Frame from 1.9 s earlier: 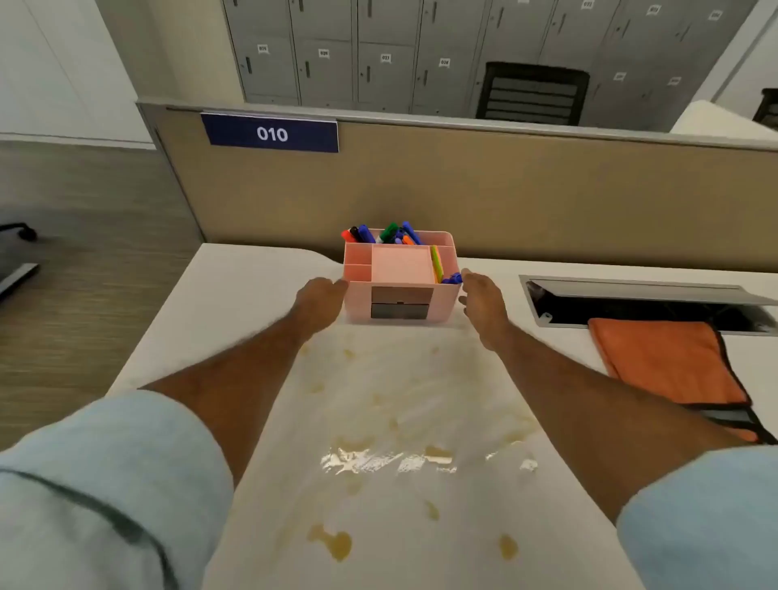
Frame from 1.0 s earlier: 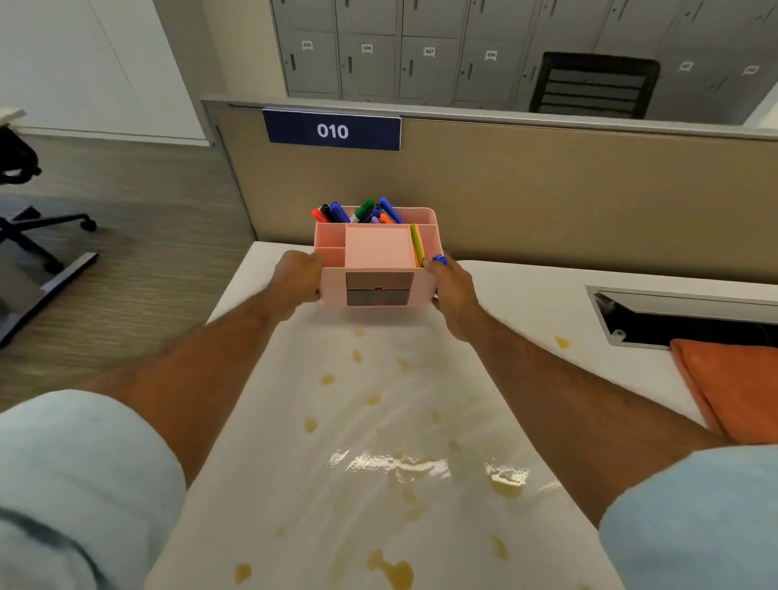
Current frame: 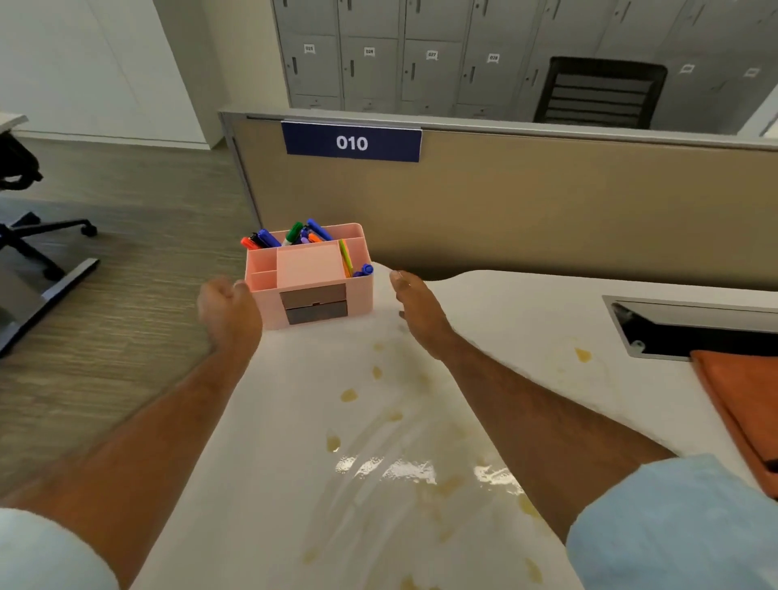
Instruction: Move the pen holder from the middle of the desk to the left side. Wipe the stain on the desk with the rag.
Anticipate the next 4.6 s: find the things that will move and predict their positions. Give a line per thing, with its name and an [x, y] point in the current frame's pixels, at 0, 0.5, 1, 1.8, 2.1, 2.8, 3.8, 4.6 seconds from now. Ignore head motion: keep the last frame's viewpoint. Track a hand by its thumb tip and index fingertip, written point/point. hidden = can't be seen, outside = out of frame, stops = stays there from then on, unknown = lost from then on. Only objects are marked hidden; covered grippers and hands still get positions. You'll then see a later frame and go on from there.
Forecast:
orange rag with black trim: [744, 408] [744, 408] outside [520, 406] [445, 401] [389, 403] [399, 427] [467, 399]
left hand: [239, 289]/[248, 295] [467, 374]/[470, 352] [582, 448]/[589, 442] [556, 373]/[550, 342] [404, 359]/[388, 349] [289, 416]/[277, 387] [230, 494]/[222, 442] [287, 470]/[285, 414]
right hand: [389, 272]/[392, 273] [696, 412]/[727, 403] [773, 412]/outside [619, 371]/[590, 367] [510, 362]/[505, 350] [322, 390]/[361, 340] [353, 444]/[355, 402] [415, 410]/[425, 370]

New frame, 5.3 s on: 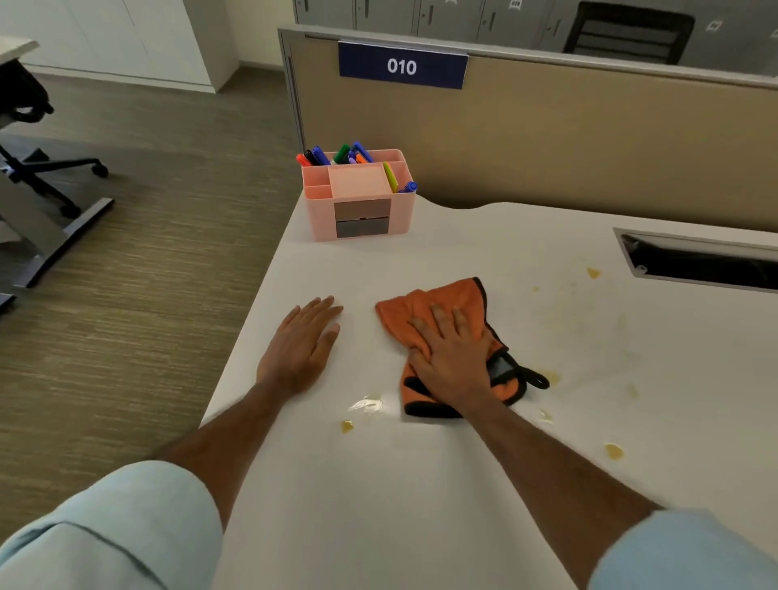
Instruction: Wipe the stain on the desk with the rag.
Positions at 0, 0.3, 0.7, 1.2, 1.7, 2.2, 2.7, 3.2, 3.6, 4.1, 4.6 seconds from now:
orange rag with black trim: [450, 347] [417, 415] [403, 397] [457, 362] [517, 430] [552, 514] [541, 415] [604, 372] [657, 405] [654, 418] [618, 346]
left hand: [331, 326]/[339, 305] [330, 323]/[336, 307] [329, 323]/[336, 306] [330, 325]/[338, 311] [341, 335]/[341, 310] [388, 354]/[380, 324] [417, 361]/[407, 327] [457, 356]/[449, 323] [458, 355]/[450, 322] [460, 353]/[449, 323] [470, 337]/[453, 310]
right hand: [412, 347]/[413, 322] [395, 435]/[375, 404] [369, 416]/[360, 382] [420, 368]/[419, 344] [480, 443]/[465, 405] [525, 540]/[499, 489] [513, 424]/[499, 393] [564, 365]/[562, 339] [618, 401]/[613, 369] [614, 421]/[605, 384] [591, 346]/[581, 319]

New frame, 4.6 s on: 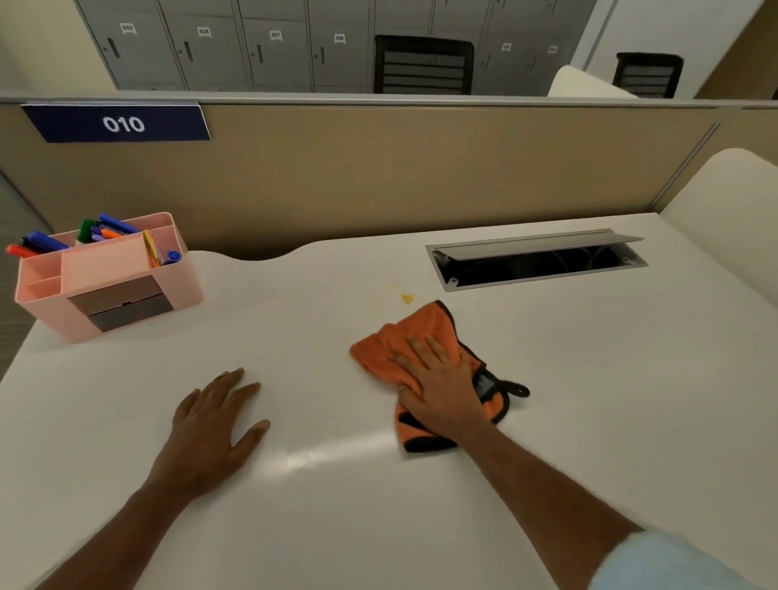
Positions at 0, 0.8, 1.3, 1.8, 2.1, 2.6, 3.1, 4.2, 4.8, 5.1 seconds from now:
orange rag with black trim: [428, 376] [435, 332] [362, 391] [382, 286] [297, 309] [388, 306] [278, 378] [114, 535] [447, 459] [175, 576]
left hand: [261, 420]/[254, 385] [256, 420]/[256, 386] [256, 420]/[254, 386] [251, 418]/[256, 381] [253, 417]/[257, 382] [251, 417]/[256, 379] [220, 390]/[211, 358] [21, 478]/[30, 431] [59, 509]/[76, 477] [42, 490]/[57, 455]
right hand: [401, 385]/[394, 355] [395, 328]/[419, 286] [325, 406]/[323, 362] [341, 282]/[375, 251] [263, 324]/[270, 284] [354, 306]/[364, 277] [234, 397]/[233, 354] [26, 569]/[46, 498] [402, 442]/[425, 410] outside/[135, 533]

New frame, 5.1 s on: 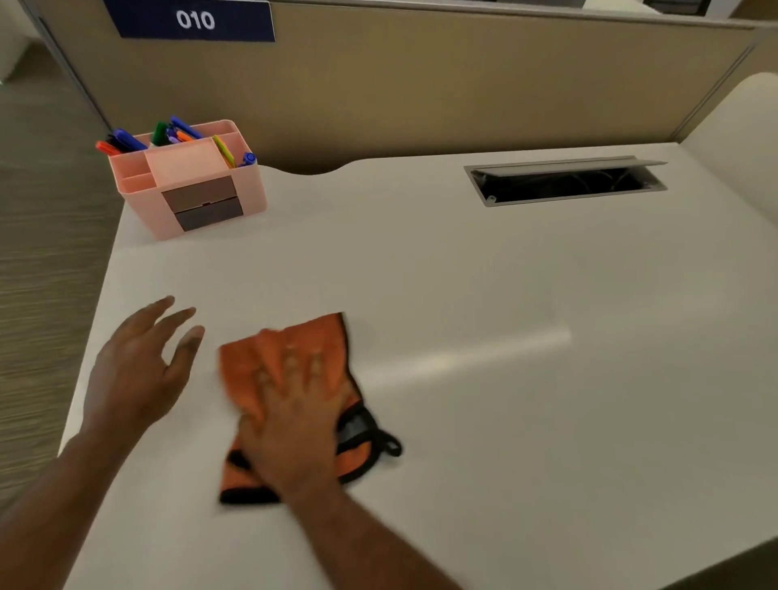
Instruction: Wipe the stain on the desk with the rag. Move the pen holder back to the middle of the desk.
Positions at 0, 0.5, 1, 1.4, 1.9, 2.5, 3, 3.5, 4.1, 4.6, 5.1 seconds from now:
pink pen holder: [188, 178] [188, 178] [188, 178] [188, 178] [188, 178] [188, 178] [196, 174] [294, 147] [346, 165] [347, 173] [347, 173]
orange rag with black trim: [295, 408] [376, 392] [485, 340] [457, 306] stops
left hand: [198, 330]/[192, 314] [232, 331]/[224, 309] [286, 317]/[269, 301] [255, 277]/[237, 262] [166, 255]/[153, 248] [116, 172]/[132, 179] [141, 187]/[150, 178] [246, 143]/[249, 140] [301, 147]/[309, 150] [282, 156]/[276, 170] [429, 264]/[417, 235]
right hand: [250, 416]/[261, 375] [340, 397]/[346, 362] [456, 329]/[463, 302] [418, 293]/[430, 268] [344, 223]/[342, 223] [248, 135]/[254, 151] [246, 138]/[238, 151] [348, 111]/[338, 129] [404, 139]/[384, 146] [428, 147]/[416, 159] [477, 261]/[476, 238]

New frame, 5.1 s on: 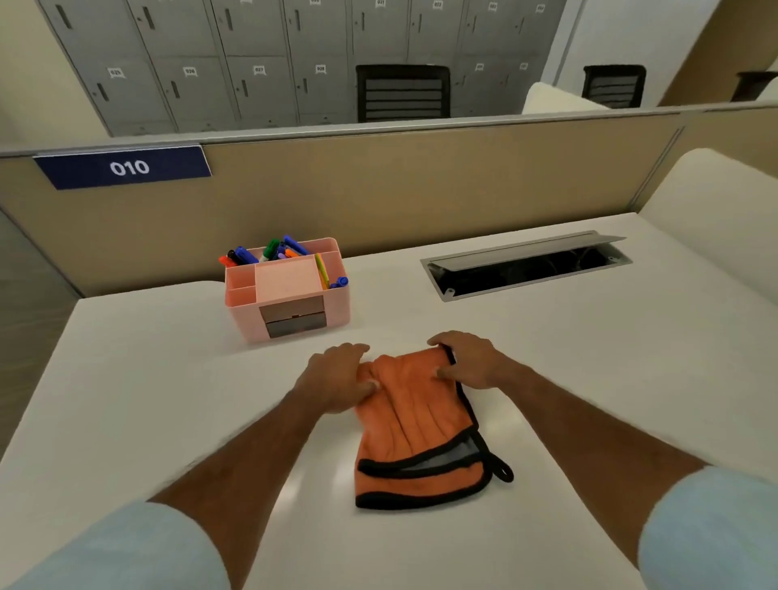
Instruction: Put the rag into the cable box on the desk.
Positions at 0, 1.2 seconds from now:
orange rag with black trim: [418, 426] [553, 340]
left hand: [376, 383]/[365, 348] [501, 294]/[492, 294]
right hand: [432, 373]/[430, 344] [585, 271]/[581, 271]

